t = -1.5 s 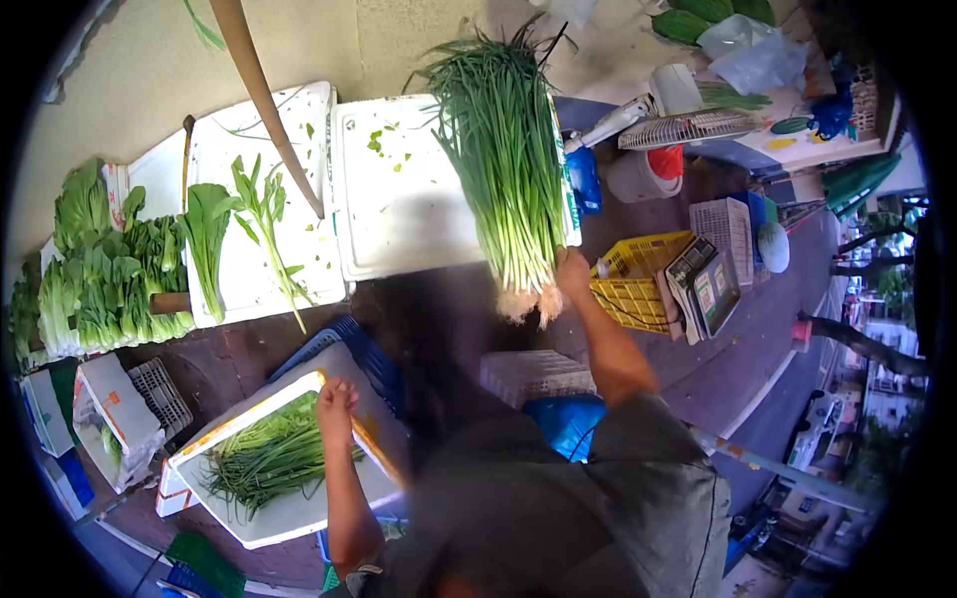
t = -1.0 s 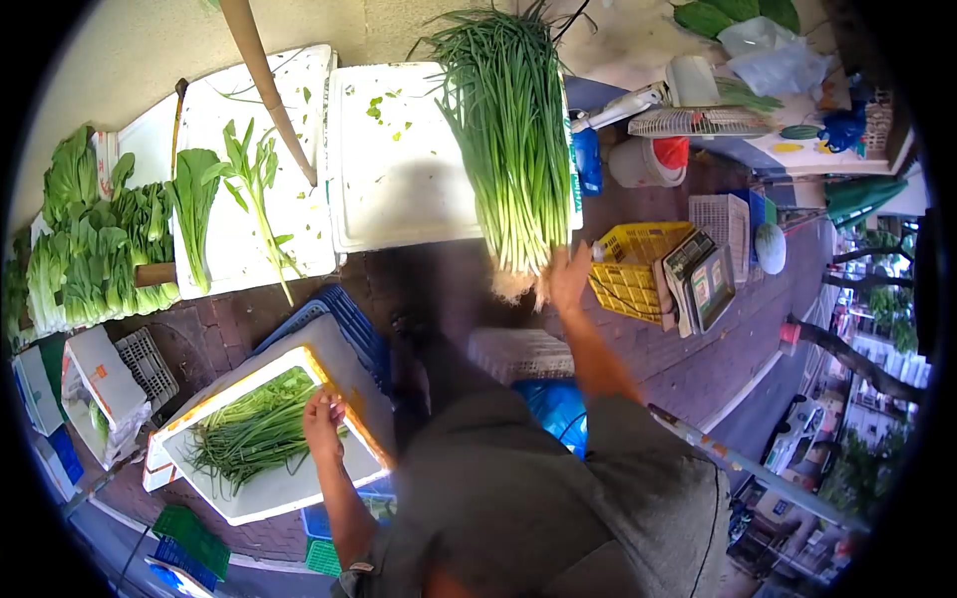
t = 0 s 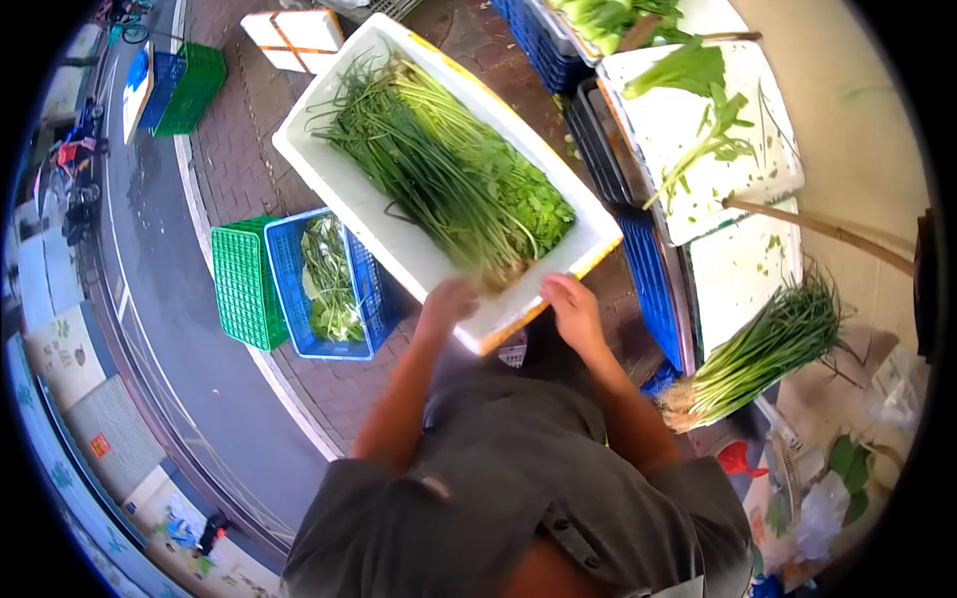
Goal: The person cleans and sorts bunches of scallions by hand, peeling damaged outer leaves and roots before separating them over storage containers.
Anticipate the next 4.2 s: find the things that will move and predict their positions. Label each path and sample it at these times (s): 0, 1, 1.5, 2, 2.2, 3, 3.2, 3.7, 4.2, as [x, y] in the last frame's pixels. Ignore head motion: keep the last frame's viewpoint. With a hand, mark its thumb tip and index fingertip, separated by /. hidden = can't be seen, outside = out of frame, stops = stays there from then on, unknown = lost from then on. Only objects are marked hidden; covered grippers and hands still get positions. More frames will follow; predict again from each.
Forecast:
bunch of scallions: hidden [438, 192] [460, 244] [433, 264] [436, 262] [385, 282] [369, 286] [377, 275] [380, 272]
long scallion leaf: hidden hidden hidden hidden hidden [403, 236] [402, 248] [364, 272] hidden
left hand: [467, 288]/[468, 283] [396, 285]/[406, 279] [490, 285]/[493, 281] [465, 298]/[470, 291] [468, 290]/[468, 281] [400, 319]/[409, 312] [384, 320]/[397, 312] stops
right hand: [549, 290]/[546, 280] [476, 247]/[479, 231] [499, 306]/[496, 290] [477, 326]/[477, 327] [468, 329]/[468, 329] [403, 331]/[406, 338] [410, 350]/[410, 354] [400, 403]/[406, 404] [442, 279]/[441, 283]

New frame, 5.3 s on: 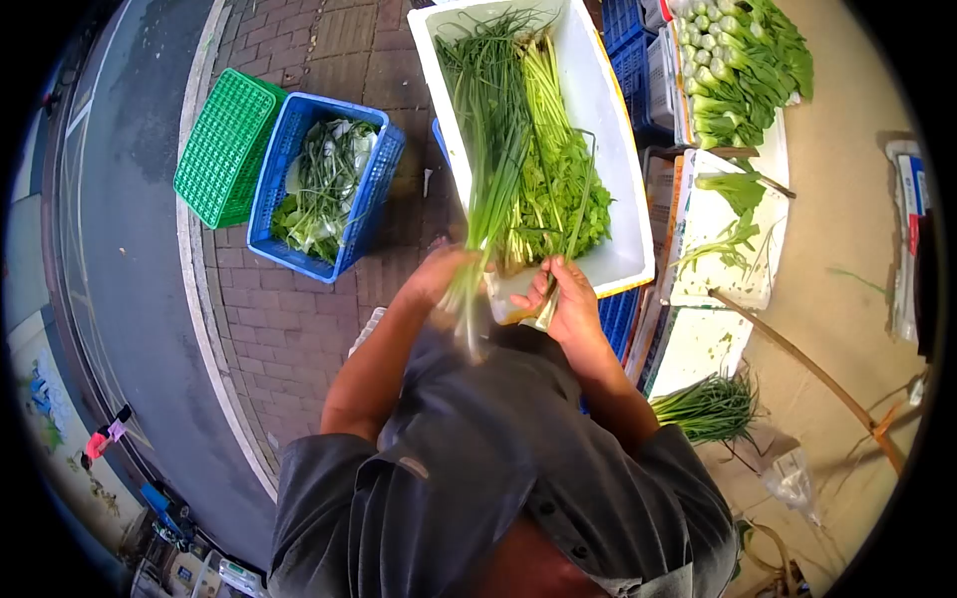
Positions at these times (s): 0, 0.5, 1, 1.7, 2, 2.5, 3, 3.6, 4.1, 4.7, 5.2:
bunch of scallions: [486, 217] [484, 207] [478, 196] [489, 214] [501, 222] [513, 228] [513, 228] [516, 218] [479, 213] [439, 196] [437, 210]
long scallion leaf: [577, 224] [500, 136] hidden hidden hidden hidden hidden hidden hidden hidden hidden
left hand: [476, 254]/[483, 254] [469, 256]/[475, 256] [462, 251]/[472, 256] [472, 255]/[474, 255] [495, 265]/[500, 263] [528, 266]/[528, 266] [528, 262]/[527, 263] [532, 258]/[534, 260] [463, 269]/[470, 275] [415, 286]/[427, 277] [406, 280]/[426, 280]
right hand: [558, 259]/[549, 268] [478, 246]/[475, 261] [394, 218]/[397, 209] [514, 273]/[508, 273] [520, 280]/[515, 274] [536, 290]/[526, 291] [559, 300]/[555, 303] [607, 345]/[598, 354] [576, 262]/[571, 272] [503, 194]/[508, 202] [467, 222]/[461, 224]

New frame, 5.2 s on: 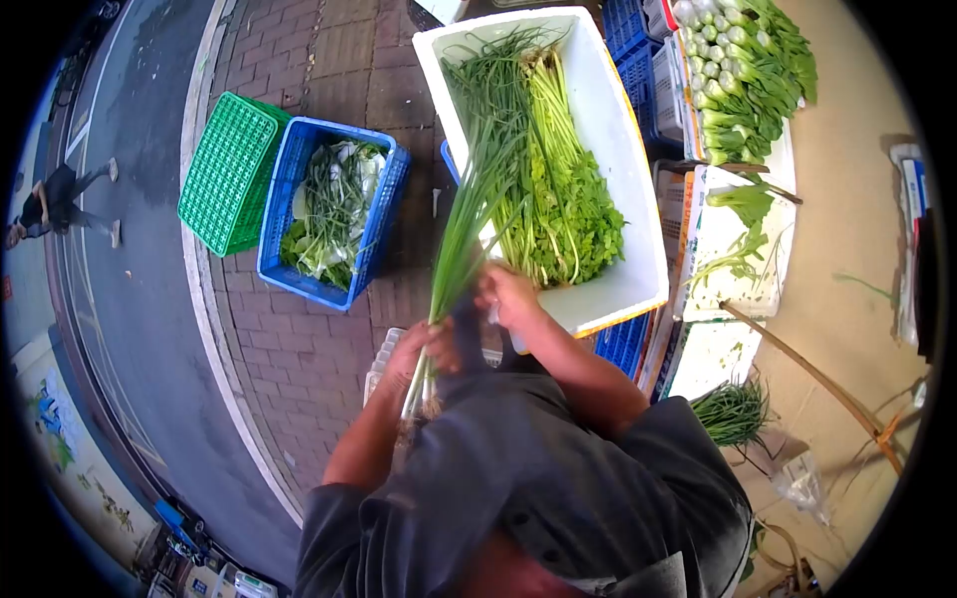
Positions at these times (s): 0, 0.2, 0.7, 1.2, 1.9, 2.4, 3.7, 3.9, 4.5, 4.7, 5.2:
bunch of scallions: [458, 254] [461, 256] [463, 259] [457, 255] [450, 255] [431, 268] [396, 273] [395, 276] [324, 297] [263, 325] [213, 377]
long scallion leaf: hidden hidden hidden [527, 233] [583, 229] [505, 189] [521, 184] [479, 178] [424, 165] [418, 152] [261, 167]
left hand: [431, 327]/[451, 326] [443, 323]/[464, 324] [449, 315]/[457, 316] [449, 304]/[458, 312] [444, 312]/[443, 317] [414, 338]/[417, 345] [381, 350]/[385, 360] [380, 360]/[379, 370] [317, 399]/[320, 406] [280, 412]/[284, 423] [247, 445]/[252, 451]
right hand: [486, 262]/[481, 263] [484, 244]/[473, 246] [488, 239]/[487, 246] [519, 285]/[502, 296] [577, 284]/[566, 300] [492, 223]/[487, 224] [520, 209]/[518, 213] [467, 208]/[469, 217] [423, 207]/[426, 224] [406, 194]/[409, 209] [273, 209]/[284, 225]

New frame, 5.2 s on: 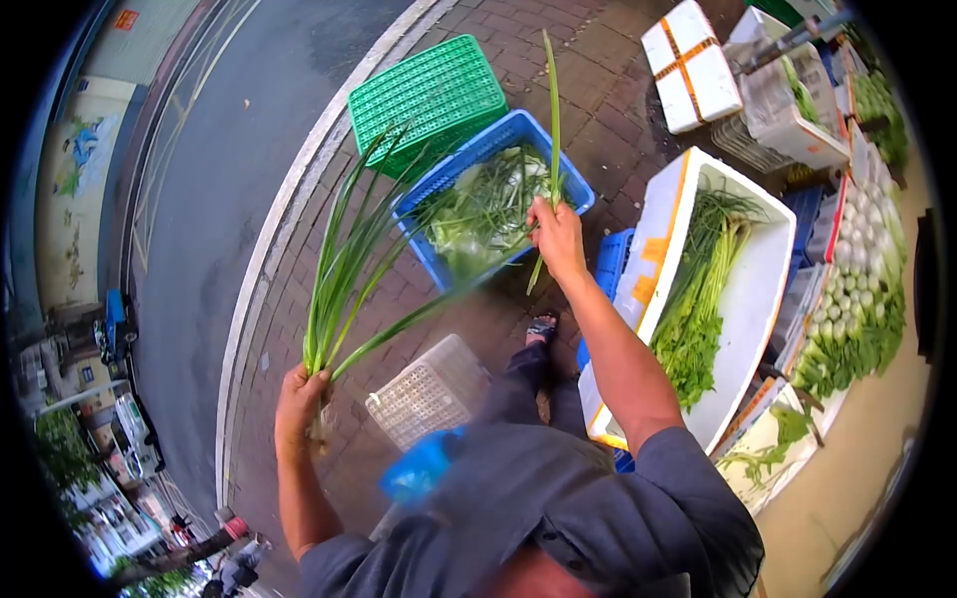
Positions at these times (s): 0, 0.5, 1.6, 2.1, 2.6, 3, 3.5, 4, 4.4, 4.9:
bunch of scallions: [341, 284] [271, 318] [472, 293] [469, 288] [476, 302] [341, 356] [443, 257] [652, 256] [742, 350] [734, 410]
long scallion leaf: [555, 157] [523, 121] hidden hidden hidden hidden hidden hidden hidden hidden
left hand: [327, 372]/[329, 381] [279, 397]/[284, 397] [437, 404]/[434, 401] [422, 404]/[419, 404] [414, 402]/[412, 396] [349, 420]/[354, 418] [455, 273]/[459, 271] [683, 304]/[683, 291] [741, 418]/[736, 404] [732, 438]/[716, 438]
right hand: [538, 199]/[532, 218] [505, 152]/[502, 168] [506, 197]/[497, 196] [565, 170]/[553, 173] [571, 174]/[569, 186] [611, 149]/[617, 159] [519, 299]/[507, 303] [682, 374]/[659, 360] [710, 443]/[712, 433] [703, 467]/[706, 459]

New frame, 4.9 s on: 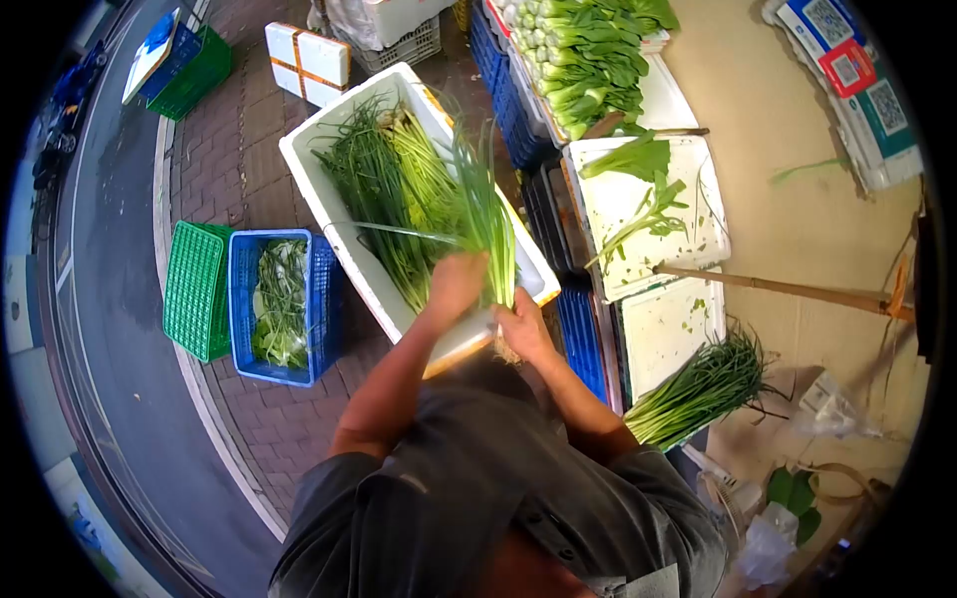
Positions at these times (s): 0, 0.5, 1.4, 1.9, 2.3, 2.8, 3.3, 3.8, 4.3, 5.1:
bunch of scallions: [490, 232] [565, 288] [708, 431] [699, 416] hidden hidden hidden hidden hidden hidden
small bunch of scallions: hidden hidden hidden hidden hidden hidden hidden [418, 244] [407, 224] [399, 250]
thin dark scallion leaf: [404, 232] [389, 242] [369, 257] [333, 274] [246, 331] [235, 334] hidden hidden hidden hidden
left hand: [484, 257]/[480, 273] [432, 231]/[435, 243] [351, 279]/[351, 282] [308, 320]/[306, 316] [233, 350]/[234, 350] [239, 348]/[238, 350] [295, 353]/[296, 355] [334, 285]/[338, 283] [417, 260]/[414, 275] [405, 307]/[403, 310]
right hand: [496, 306]/[495, 297] [592, 372]/[588, 361] [661, 462]/[663, 465] [649, 446]/[647, 453] [633, 379]/[636, 376] [466, 274]/[470, 272] [442, 282]/[450, 284] [428, 288]/[434, 292] [427, 294]/[429, 301] [428, 289]/[417, 293]

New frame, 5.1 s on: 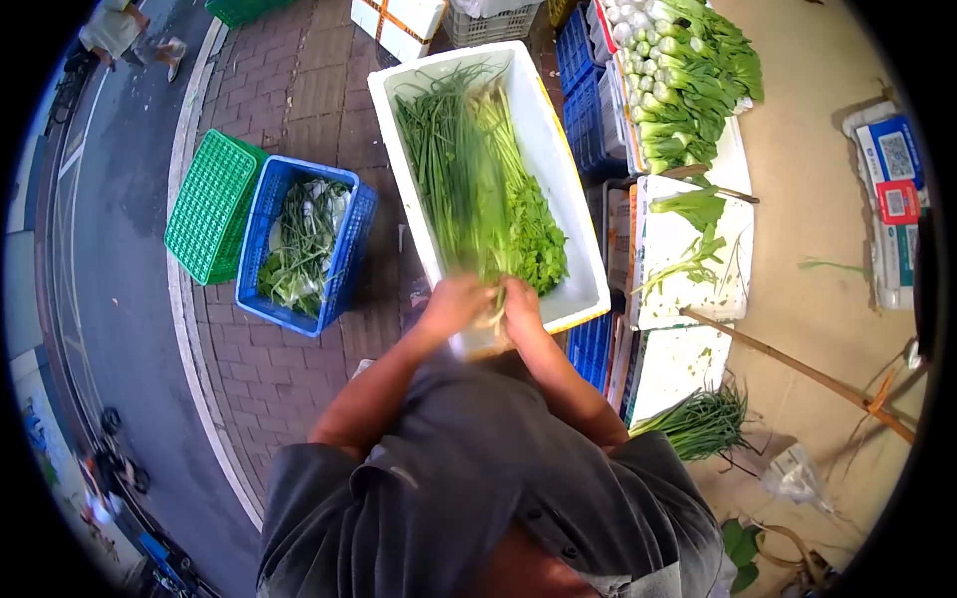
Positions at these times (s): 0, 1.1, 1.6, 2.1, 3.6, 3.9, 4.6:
small bunch of scallions: [490, 232] [482, 230] [478, 234] [455, 236] [446, 276] [444, 254] [418, 265]
left hand: [489, 292]/[482, 294] [450, 210]/[454, 213] [430, 153]/[436, 153] [393, 165]/[392, 168] [395, 182]/[412, 190] [382, 151]/[401, 151] [339, 141]/[349, 149]
right hand: [506, 278]/[492, 278] [526, 338]/[528, 340] [528, 358]/[531, 362] [520, 346]/[525, 346] [519, 379]/[527, 377] [525, 385]/[534, 384] [512, 390]/[522, 394]

